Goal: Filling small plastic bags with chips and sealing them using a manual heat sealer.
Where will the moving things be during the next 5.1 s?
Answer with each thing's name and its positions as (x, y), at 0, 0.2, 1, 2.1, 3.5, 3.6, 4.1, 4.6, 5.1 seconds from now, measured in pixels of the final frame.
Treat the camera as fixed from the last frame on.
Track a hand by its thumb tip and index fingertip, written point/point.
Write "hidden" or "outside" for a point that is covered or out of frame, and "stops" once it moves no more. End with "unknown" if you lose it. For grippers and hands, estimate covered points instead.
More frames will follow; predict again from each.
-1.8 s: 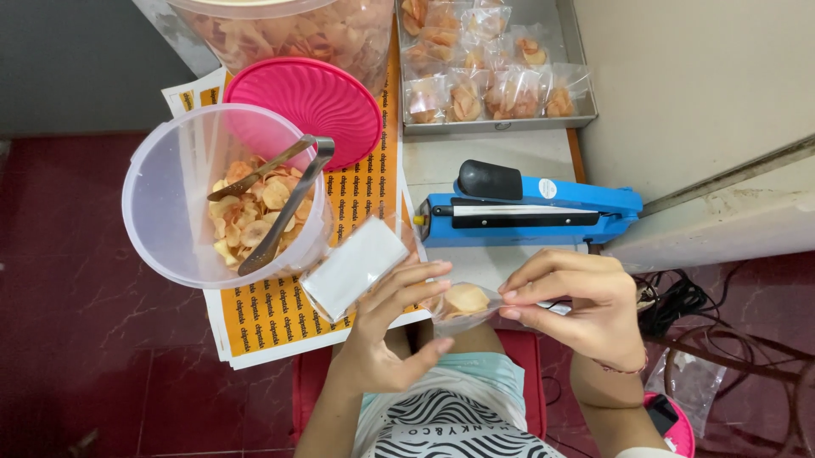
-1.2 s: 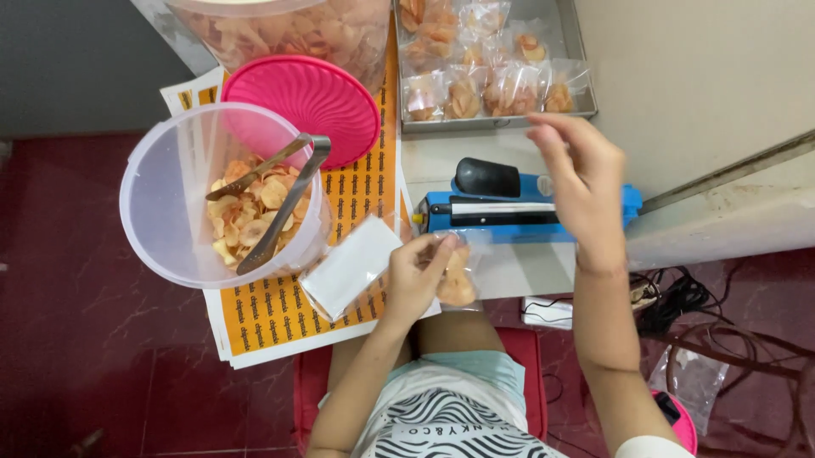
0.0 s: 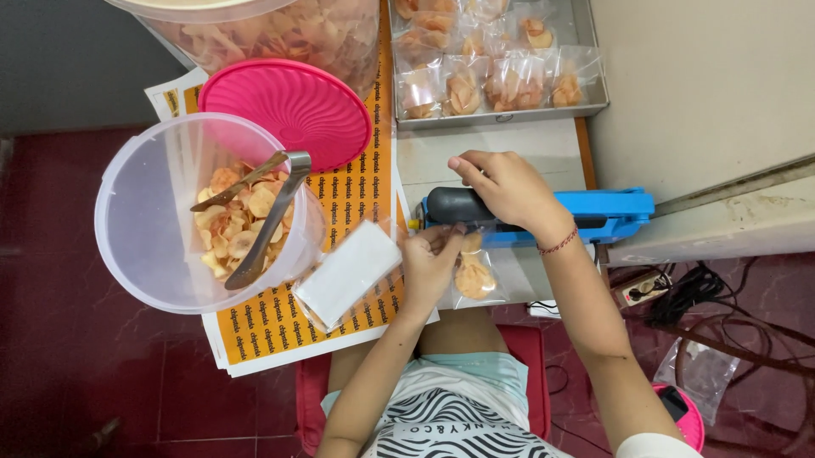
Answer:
small clear bag of chips: (475, 270) (476, 269) (476, 270) (476, 271) (477, 269) (477, 268) (470, 271) (450, 307) (439, 322)
left hand: (466, 230)/(466, 231) (463, 232)/(463, 234) (465, 232)/(467, 233) (466, 232)/(465, 230) (466, 229)/(464, 229) (466, 230)/(465, 231) (461, 236)/(462, 236) (448, 283)/(449, 270) (435, 303)/(443, 290)
right hand: (460, 160)/(457, 170) (457, 162)/(455, 173) (456, 163)/(453, 176) (453, 160)/(458, 185) (449, 164)/(453, 182) (450, 161)/(451, 174) (456, 157)/(453, 164) (529, 154)/(511, 137) (460, 289)/(455, 297)

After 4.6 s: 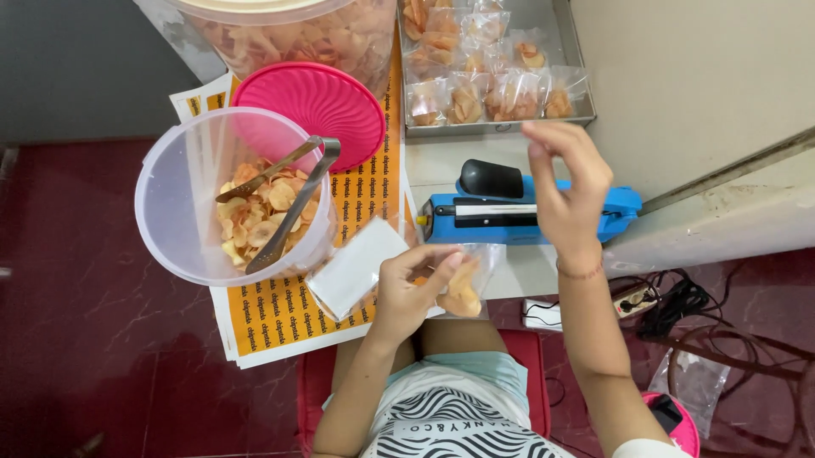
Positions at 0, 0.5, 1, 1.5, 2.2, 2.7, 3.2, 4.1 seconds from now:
small clear bag of chips: (463, 282) (459, 285) (455, 284) (454, 293) (455, 292) (460, 286) (463, 287) outside
left hand: (462, 260)/(462, 249) (454, 269)/(462, 257) (441, 269)/(459, 261) (452, 278)/(457, 269) (444, 280)/(443, 286) (453, 302)/(446, 298) (454, 308)/(442, 300) (453, 80)/(464, 76)
right hand: (535, 139)/(520, 123) (478, 254)/(473, 261) (476, 263)/(484, 268) (473, 274)/(479, 278) (473, 283)/(481, 286) (483, 305)/(493, 292) (490, 303)/(493, 296) outside

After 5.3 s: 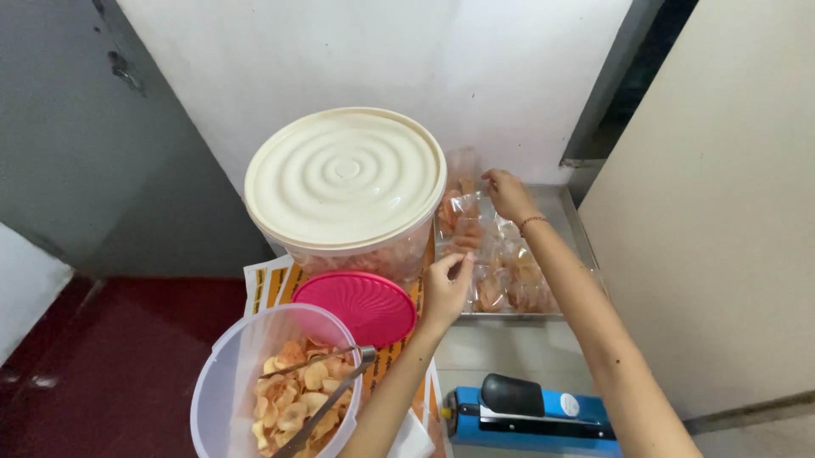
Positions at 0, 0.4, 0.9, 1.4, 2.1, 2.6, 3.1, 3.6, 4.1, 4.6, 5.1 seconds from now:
small clear bag of chips: hidden (456, 201) (461, 201) (477, 283) outside outside outside outside outside outside outside
left hand: (471, 253)/(479, 258) (472, 250)/(481, 254) (453, 259)/(451, 245) (502, 315)/(476, 266) outside/(468, 445) outside outside outside outside outside (544, 441)/(544, 451)
right hand: (490, 187)/(483, 179) (459, 194)/(453, 180) (475, 184)/(475, 182) (514, 269)/(504, 230) outside outside outside outside outside outside (505, 342)/(502, 342)

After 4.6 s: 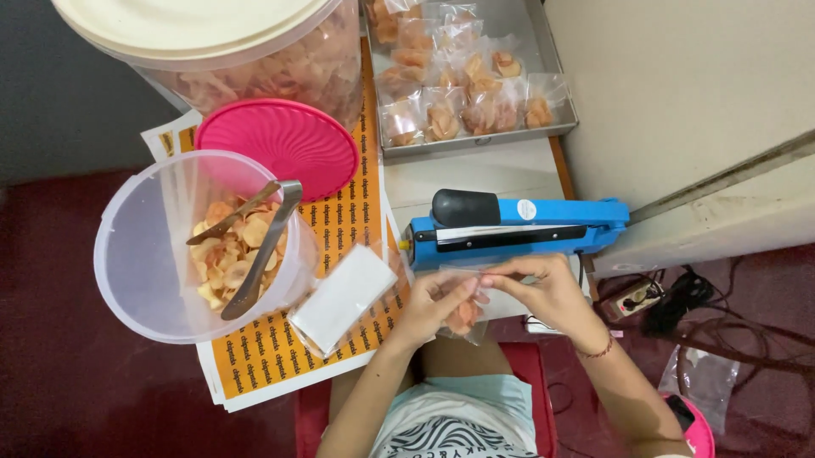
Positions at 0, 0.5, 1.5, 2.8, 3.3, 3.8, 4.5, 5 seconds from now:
small clear bag of chips: (465, 309) (493, 277) (490, 277) (446, 263) (450, 269) (458, 277) (475, 268) (474, 270)
left hand: (480, 276)/(482, 285) (503, 251)/(503, 260) (497, 237)/(500, 250) (432, 245)/(439, 229) (433, 254)/(437, 246) (457, 264)/(454, 259) (478, 245)/(444, 251) (480, 242)/(445, 250)
right hand: (481, 279)/(477, 271) (458, 151)/(455, 155) (436, 173)/(431, 188) (462, 222)/(462, 226) (459, 228)/(461, 230) (481, 158)/(460, 142) (436, 174)/(423, 175) (436, 176)/(421, 178)

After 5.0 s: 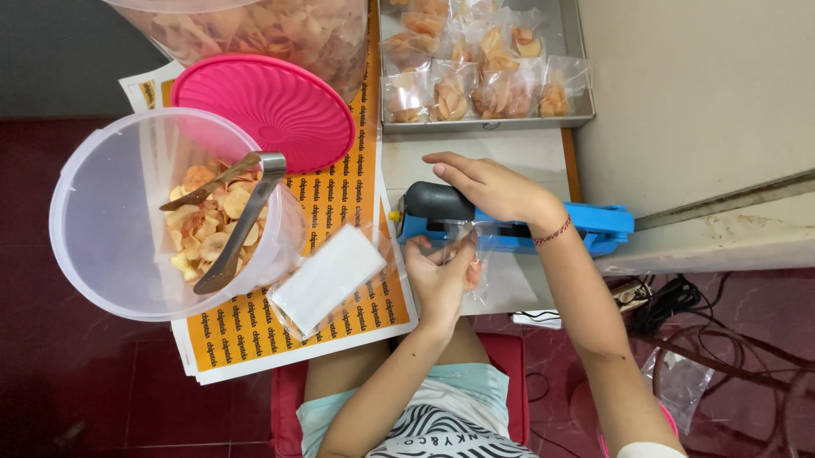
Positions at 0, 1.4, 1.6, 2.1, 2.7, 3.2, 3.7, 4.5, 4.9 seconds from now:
left hand: (476, 236)/(439, 240) (469, 237)/(437, 241) (437, 232)/(437, 251) (492, 143)/(458, 167) (486, 143)/(459, 160) stops
right hand: (437, 162)/(420, 161) (440, 159)/(426, 160) (440, 159)/(427, 161) (450, 189)/(445, 195) stops

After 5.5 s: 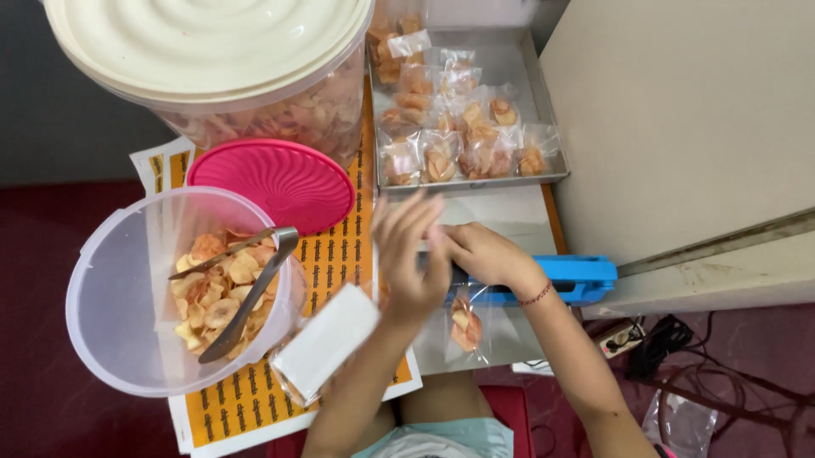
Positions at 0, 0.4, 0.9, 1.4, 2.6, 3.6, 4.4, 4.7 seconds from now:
small clear bag of chips: (467, 323) (467, 323) (466, 325) (468, 329) (407, 383) (418, 418) (428, 419) (431, 416)
blue heat sealer with black handle: (512, 279) (505, 284) (502, 296) (502, 296) (495, 333) stops
left hand: (433, 232)/(444, 207) (445, 343)/(441, 318) (474, 329)/(459, 300) (476, 329)/(461, 301) (418, 403)/(401, 354) (426, 439)/(415, 389) (434, 448)/(422, 387) (429, 442)/(419, 390)
right hand: (433, 239)/(428, 252) (433, 236)/(422, 243) (425, 240)/(421, 249) (438, 236)/(425, 235) (451, 354)/(430, 320) (464, 402)/(461, 365) (501, 349)/(485, 366) (521, 353)/(471, 354)

